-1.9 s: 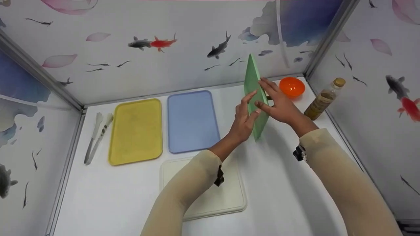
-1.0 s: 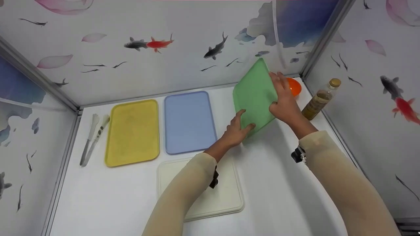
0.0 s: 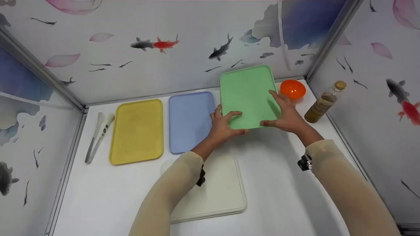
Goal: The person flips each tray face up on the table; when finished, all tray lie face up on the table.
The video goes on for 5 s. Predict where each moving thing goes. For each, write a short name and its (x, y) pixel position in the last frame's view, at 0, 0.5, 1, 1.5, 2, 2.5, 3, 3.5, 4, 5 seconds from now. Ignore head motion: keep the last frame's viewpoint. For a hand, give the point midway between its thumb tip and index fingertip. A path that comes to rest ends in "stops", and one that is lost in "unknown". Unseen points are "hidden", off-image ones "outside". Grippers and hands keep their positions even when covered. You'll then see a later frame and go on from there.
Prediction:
green tray: (249, 98) (246, 103) (247, 110) (247, 112) (248, 113) stops
left hand: (247, 123) (246, 125) (248, 131) (250, 132) (252, 135) (253, 136) unknown
right hand: (267, 108) (263, 122) (263, 131) (265, 132) (267, 134) (266, 133) (268, 132) (266, 131) (263, 132) (239, 159)

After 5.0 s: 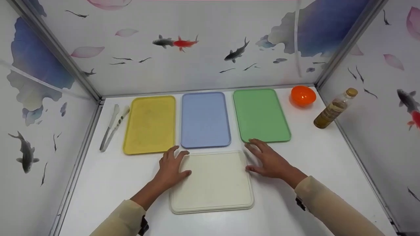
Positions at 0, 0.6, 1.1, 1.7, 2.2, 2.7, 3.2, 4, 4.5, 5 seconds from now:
cream tray: (211, 182) (212, 180) (212, 177) (212, 175) (212, 171) (209, 166) (207, 160) (209, 154) (217, 153) (223, 152)
left hand: (194, 162) (188, 160) (187, 158) (185, 157) (185, 152) (179, 142) (177, 132) (193, 124) (209, 123) (219, 123)
right hand: (249, 157) (246, 162) (245, 159) (246, 160) (245, 157) (244, 154) (237, 154) (230, 154) (226, 153) (227, 142)

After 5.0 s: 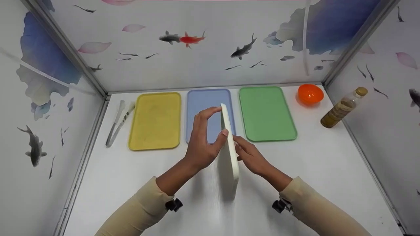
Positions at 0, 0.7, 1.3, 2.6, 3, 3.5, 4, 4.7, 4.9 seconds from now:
cream tray: (230, 150) (234, 150) (237, 150) (241, 148) (241, 149) (234, 149) (227, 145) (223, 158) (222, 164)
left hand: (226, 120) (233, 120) (224, 132) (229, 153) (227, 154) (216, 153) (202, 144) (200, 153) (200, 160)
right hand: (232, 139) (232, 120) (236, 122) (254, 115) (259, 116) (258, 121) (256, 128) (250, 154) (248, 159)

